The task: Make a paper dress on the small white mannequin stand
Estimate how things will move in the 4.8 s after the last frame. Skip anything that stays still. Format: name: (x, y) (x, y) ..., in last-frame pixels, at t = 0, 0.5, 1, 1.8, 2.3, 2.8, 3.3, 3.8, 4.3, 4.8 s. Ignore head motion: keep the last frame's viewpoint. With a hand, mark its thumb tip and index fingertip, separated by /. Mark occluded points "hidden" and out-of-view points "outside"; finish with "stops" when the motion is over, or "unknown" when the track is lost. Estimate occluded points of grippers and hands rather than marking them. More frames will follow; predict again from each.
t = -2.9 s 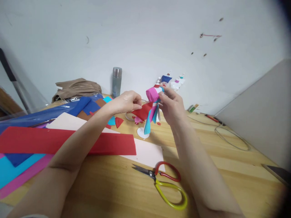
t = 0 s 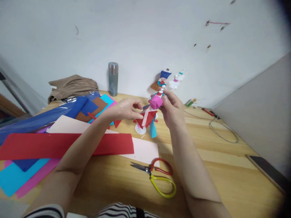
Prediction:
folded red paper piece: (146, 119) (143, 117) (148, 117) (147, 118) (148, 120) (147, 119) (150, 121) (152, 119) (151, 118) (152, 127)
left hand: (142, 117)/(140, 113) (152, 109)/(158, 104) (153, 107)/(150, 104) (150, 109)/(151, 104) (150, 110)/(151, 104) (150, 110)/(150, 104) (149, 110)/(150, 104) (149, 112)/(151, 104) (148, 112)/(151, 104) (147, 111)/(148, 105)

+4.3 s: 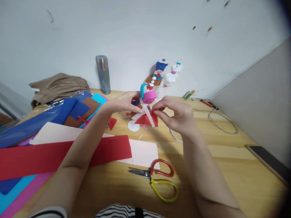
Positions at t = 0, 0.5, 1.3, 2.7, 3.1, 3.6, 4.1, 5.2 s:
folded red paper piece: (147, 121) (148, 133) (160, 140) (156, 139) (153, 134) (154, 137) (146, 117) (145, 118)
left hand: (143, 113)/(146, 103) (142, 112)/(143, 104) (137, 109)/(139, 101) (149, 113)/(146, 117) (144, 109)/(140, 113) (140, 106)/(137, 110) (140, 107)/(136, 110) (140, 108)/(137, 112)
right hand: (155, 110)/(153, 113) (155, 127)/(155, 137) (158, 129)/(160, 132) (156, 132)/(155, 138) (153, 127)/(151, 131) (155, 130)/(155, 135) (149, 108)/(149, 107) (149, 104)/(148, 107)

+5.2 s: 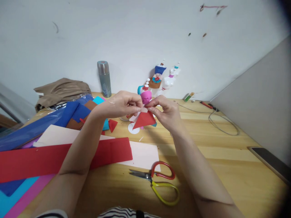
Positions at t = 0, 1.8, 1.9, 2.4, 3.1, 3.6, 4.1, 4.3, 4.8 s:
folded red paper piece: (145, 120) (147, 118) (148, 119) (162, 124) (172, 120) (169, 117) (166, 115) (168, 112) (161, 110)
left hand: (140, 110)/(137, 115) (139, 101)/(139, 99) (139, 101)/(139, 100) (139, 117)/(129, 124) (164, 134)/(160, 139) (185, 133)/(175, 137) (188, 133)/(173, 130) (170, 120)/(169, 122) (156, 118)/(150, 123)
right hand: (148, 107)/(147, 109) (150, 106)/(152, 106) (150, 106)/(153, 106) (156, 109)/(157, 107) (173, 100)/(171, 109) (184, 93)/(176, 103) (169, 110)/(170, 112) (181, 104)/(178, 112) (197, 104)/(195, 104)

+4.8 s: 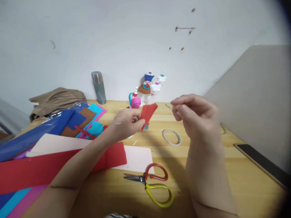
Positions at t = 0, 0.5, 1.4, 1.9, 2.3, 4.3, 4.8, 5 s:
folded red paper piece: (148, 113) (149, 114) (152, 114) (154, 125) (147, 138) hidden hidden hidden
right hand: (172, 107)/(170, 107) (143, 136)/(136, 140) (169, 118)/(168, 118) (162, 124)/(165, 126) (160, 126)/(172, 134) (141, 132)/(146, 138) (141, 131)/(141, 137) (140, 132)/(140, 135)

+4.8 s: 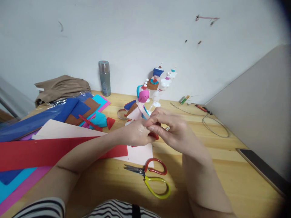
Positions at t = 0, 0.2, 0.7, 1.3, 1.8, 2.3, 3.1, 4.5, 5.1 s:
folded red paper piece: hidden hidden (158, 141) (151, 121) (142, 137) (139, 147) (138, 145) (139, 143) (138, 149)
right hand: (148, 125)/(148, 131) (147, 125)/(147, 129) (168, 130)/(162, 129) (174, 112)/(165, 114) (149, 134)/(154, 134) (144, 148)/(149, 146) (148, 150)/(147, 140) (147, 146)/(151, 144) (141, 155)/(144, 152)

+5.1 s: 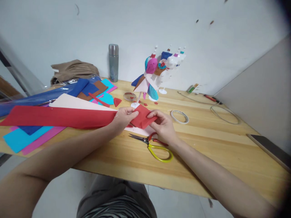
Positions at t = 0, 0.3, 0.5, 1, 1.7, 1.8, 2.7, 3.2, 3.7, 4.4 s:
folded red paper piece: (143, 117) (144, 112) (144, 113) (143, 114) (144, 114) (144, 112) (141, 115) (142, 115) (148, 112) (148, 91)
left hand: (142, 113)/(140, 115) (140, 112)/(141, 114) (143, 110)/(141, 116) (146, 119)/(141, 117) (141, 114)/(138, 111) (142, 113)/(138, 110) (138, 107)/(136, 114) (135, 106)/(135, 112) (139, 107)/(140, 116) (134, 72)/(135, 70)
right hand: (146, 121)/(149, 119) (148, 115)/(151, 118) (149, 115)/(152, 117) (148, 116)/(152, 116) (146, 116)/(150, 120) (147, 115)/(151, 120) (146, 117)/(147, 121) (146, 117)/(147, 112) (150, 112)/(153, 113) (152, 87)/(154, 87)

